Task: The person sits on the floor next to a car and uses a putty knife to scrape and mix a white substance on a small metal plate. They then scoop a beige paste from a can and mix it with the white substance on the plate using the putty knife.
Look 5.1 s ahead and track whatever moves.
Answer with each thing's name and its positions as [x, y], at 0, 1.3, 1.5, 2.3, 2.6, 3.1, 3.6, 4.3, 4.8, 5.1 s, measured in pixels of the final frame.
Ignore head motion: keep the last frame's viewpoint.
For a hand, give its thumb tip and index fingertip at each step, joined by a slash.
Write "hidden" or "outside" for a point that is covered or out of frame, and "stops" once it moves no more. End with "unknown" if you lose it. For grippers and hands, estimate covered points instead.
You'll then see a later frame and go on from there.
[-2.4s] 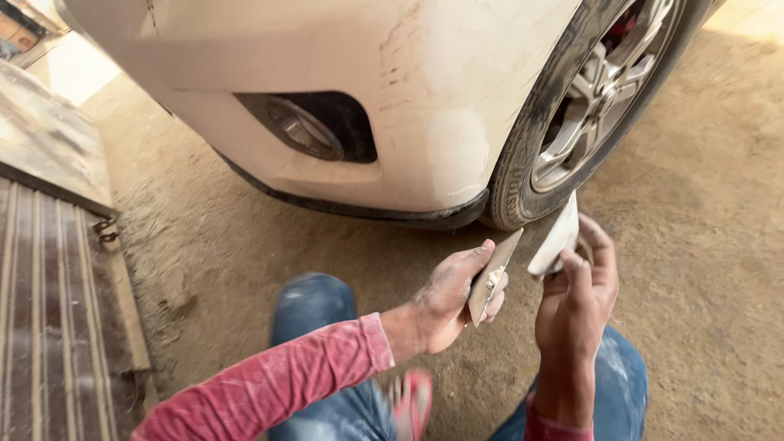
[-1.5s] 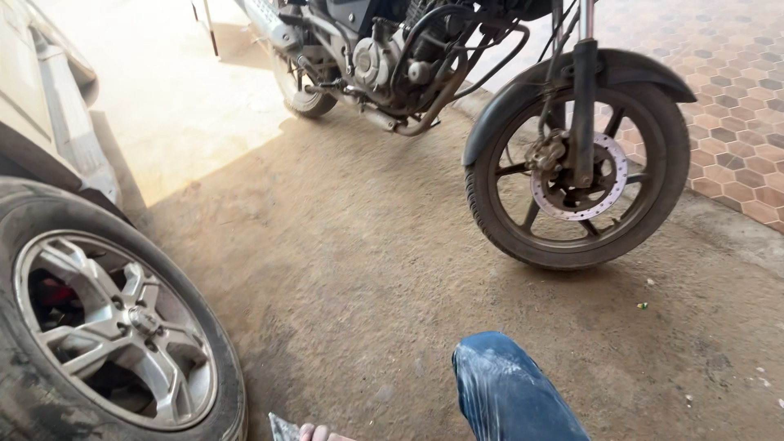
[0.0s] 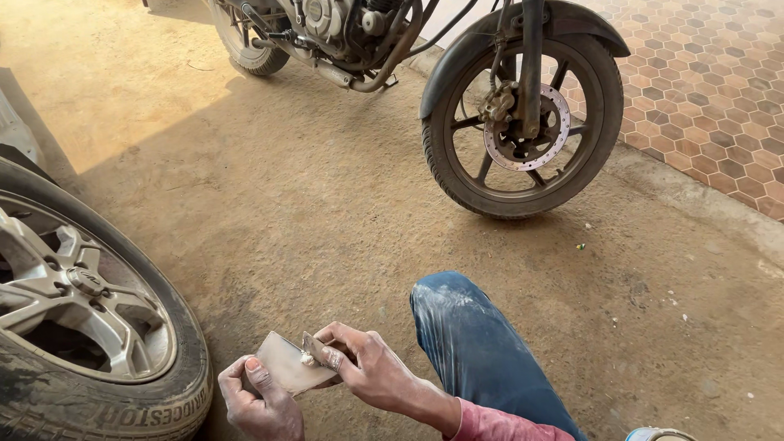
wide metal putty plate: [289, 365] [275, 354] [262, 350] [247, 362] [253, 360] [258, 359] [254, 364] [248, 364] [263, 362] [261, 363]
small triangular putty knife: [318, 350] [329, 373] [330, 341] [308, 355] [308, 356] [309, 361] [306, 363] [312, 349] [300, 374] [301, 374]
left hand: [254, 359]/[253, 363] [240, 343]/[248, 344] [232, 343]/[241, 341] [212, 356]/[229, 351] [220, 355]/[235, 348] [236, 350]/[239, 344] [228, 355]/[235, 350] [205, 363]/[227, 352] [227, 365]/[246, 357] [234, 368]/[247, 359]
right hand: [320, 352]/[315, 349] [329, 354]/[314, 348] [328, 327]/[314, 317] [308, 361]/[298, 357] [305, 362]/[296, 357] [308, 367]/[295, 362] [309, 370]/[297, 365] [305, 354]/[304, 345] [303, 382]/[293, 373] [312, 376]/[299, 372]

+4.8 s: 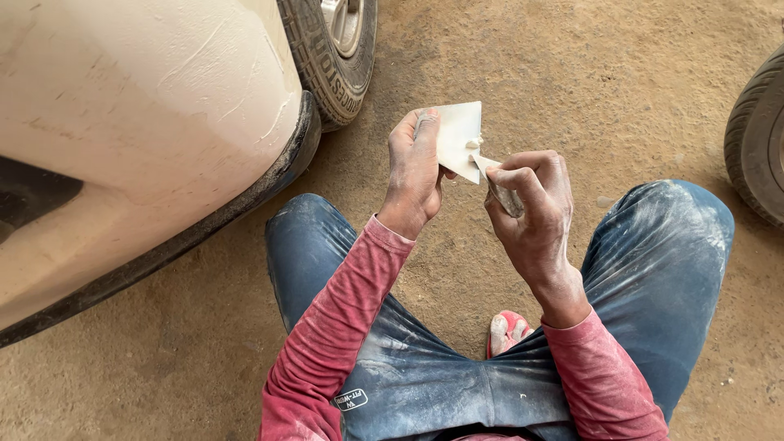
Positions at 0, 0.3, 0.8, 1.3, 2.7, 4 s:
wide metal putty plate: [456, 137] [446, 136] [465, 122] [473, 126] [452, 120] [482, 129]
small triangular putty knife: [495, 181] [496, 182] [521, 171] [518, 174] [507, 173] [515, 164]
left hand: [429, 110]/[446, 118] [424, 118]/[438, 121] [443, 88]/[452, 90] [453, 92]/[455, 88] [432, 86]/[438, 81] [473, 109]/[486, 117]
right hand: [486, 189]/[496, 175] [499, 192]/[501, 180] [509, 173]/[515, 158] [506, 176]/[511, 161] [494, 176]/[497, 161] [498, 161]/[511, 151]

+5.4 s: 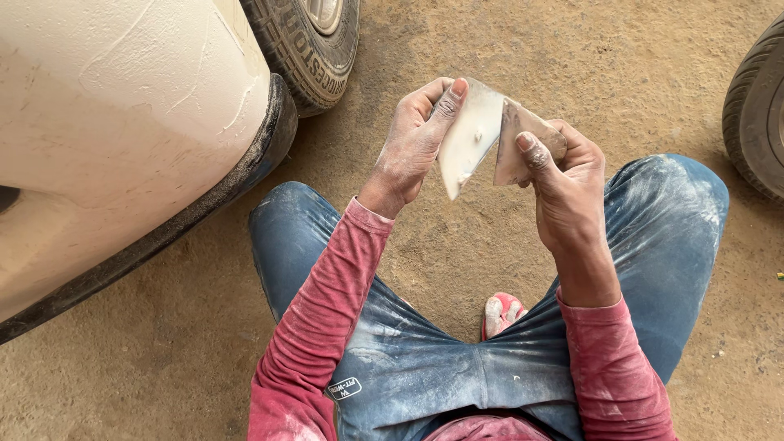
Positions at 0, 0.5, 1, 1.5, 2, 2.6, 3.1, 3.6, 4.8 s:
wide metal putty plate: [469, 132] [463, 135] [456, 129] [447, 131] [442, 107] [449, 105] [447, 110] [430, 95] [429, 102]
small triangular putty knife: [522, 142] [507, 146] [496, 156] [506, 159] [512, 149] [491, 158] [482, 162] [480, 164] [514, 79]
left hand: [459, 84]/[477, 101] [460, 87]/[481, 103] [447, 83]/[468, 98] [439, 88]/[460, 100] [426, 71]/[433, 70] [431, 65]/[434, 62] [424, 68]/[434, 73] [409, 51]/[416, 47] [434, 84]/[422, 74]
right hand: [526, 140]/[519, 136] [519, 136]/[497, 138] [502, 145]/[490, 146] [503, 146]/[502, 146] [501, 146]/[513, 136] [483, 167]/[483, 149] [473, 167]/[474, 151] [495, 171]/[496, 164] [522, 76]/[513, 85]

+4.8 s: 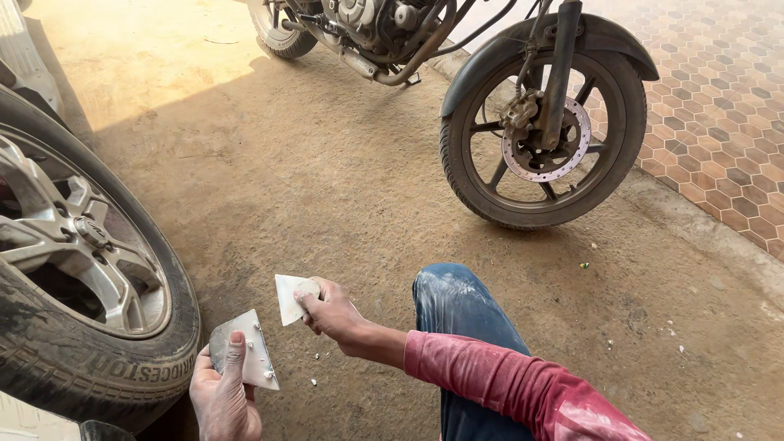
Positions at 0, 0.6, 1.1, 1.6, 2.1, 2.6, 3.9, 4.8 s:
wide metal putty plate: [246, 350] [241, 344] [224, 337] [225, 336] [220, 340] [228, 343] [229, 356] [231, 332]
small triangular putty knife: [294, 298] [279, 299] [262, 328] [261, 334] [260, 337] [263, 327] [270, 310] [271, 316]
left hand: [240, 339]/[230, 335] [229, 345]/[223, 336] [229, 335]/[210, 325] [212, 337]/[203, 324] [215, 341]/[200, 329] [210, 341]/[213, 332] [226, 342]/[225, 338] [229, 343]/[217, 327]
right hand: [297, 294]/[297, 300] [283, 298]/[283, 302] [274, 339]/[260, 323] [269, 337]/[251, 331] [270, 339]/[251, 336] [274, 332]/[258, 323] [277, 315]/[269, 302] [278, 323]/[272, 309]

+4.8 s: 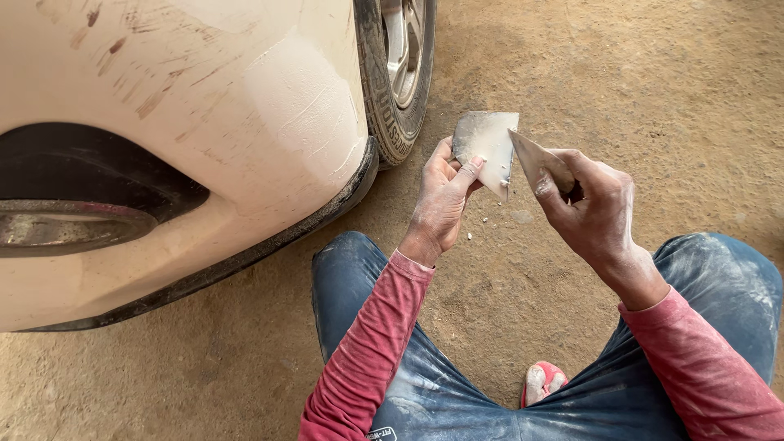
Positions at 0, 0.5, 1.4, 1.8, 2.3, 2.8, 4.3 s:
wide metal putty plate: [486, 148] [471, 167] [472, 170] [473, 170] [478, 156] [470, 152] [478, 155]
small triangular putty knife: [539, 163] [529, 180] [521, 181] [520, 186] [521, 179] [512, 164] [513, 164]
left hand: [480, 157]/[476, 134] [473, 149]/[470, 147] [473, 152]/[468, 150] [472, 151]/[466, 155] [478, 154]/[472, 147] [488, 159]/[470, 150] [497, 164]/[479, 151]
right hand: [540, 175]/[545, 157] [537, 189]/[533, 171] [527, 192]/[527, 176] [521, 199]/[528, 183] [530, 185]/[533, 183] [514, 181]/[526, 168] [515, 183]/[524, 165]

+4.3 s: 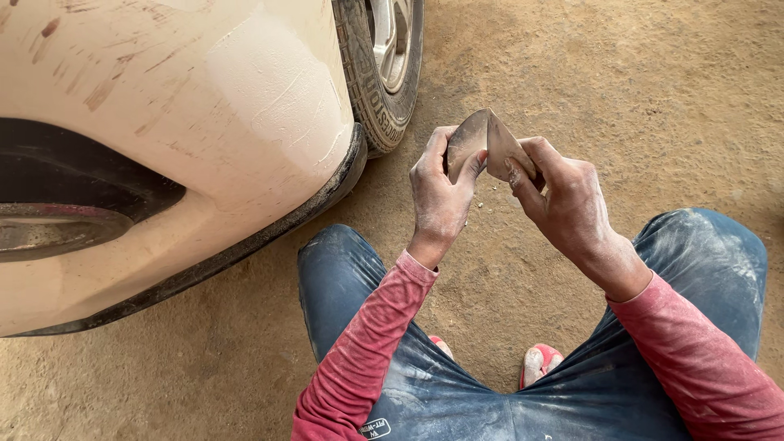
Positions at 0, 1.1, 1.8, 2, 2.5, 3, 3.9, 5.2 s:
wide metal putty plate: [468, 142] [453, 133] [453, 142] [454, 141] [488, 134] [477, 159] [432, 144] [442, 154]
small triangular putty knife: [505, 149] [503, 274] [498, 280] [502, 283] [500, 250] [493, 158] [444, 234] [467, 203]
left hand: [488, 151]/[469, 137] [438, 126]/[448, 123] [436, 134]/[443, 126] [433, 140]/[441, 134] [452, 133]/[454, 130] [465, 144]/[476, 137] [413, 133]/[430, 116] [434, 144]/[425, 150]
right hand: [507, 170]/[516, 150] [517, 176]/[524, 161] [501, 265]/[503, 247] [506, 273]/[507, 249] [443, 168]/[451, 149] [513, 155]/[505, 129] [457, 213]/[449, 200] [478, 197]/[477, 186]

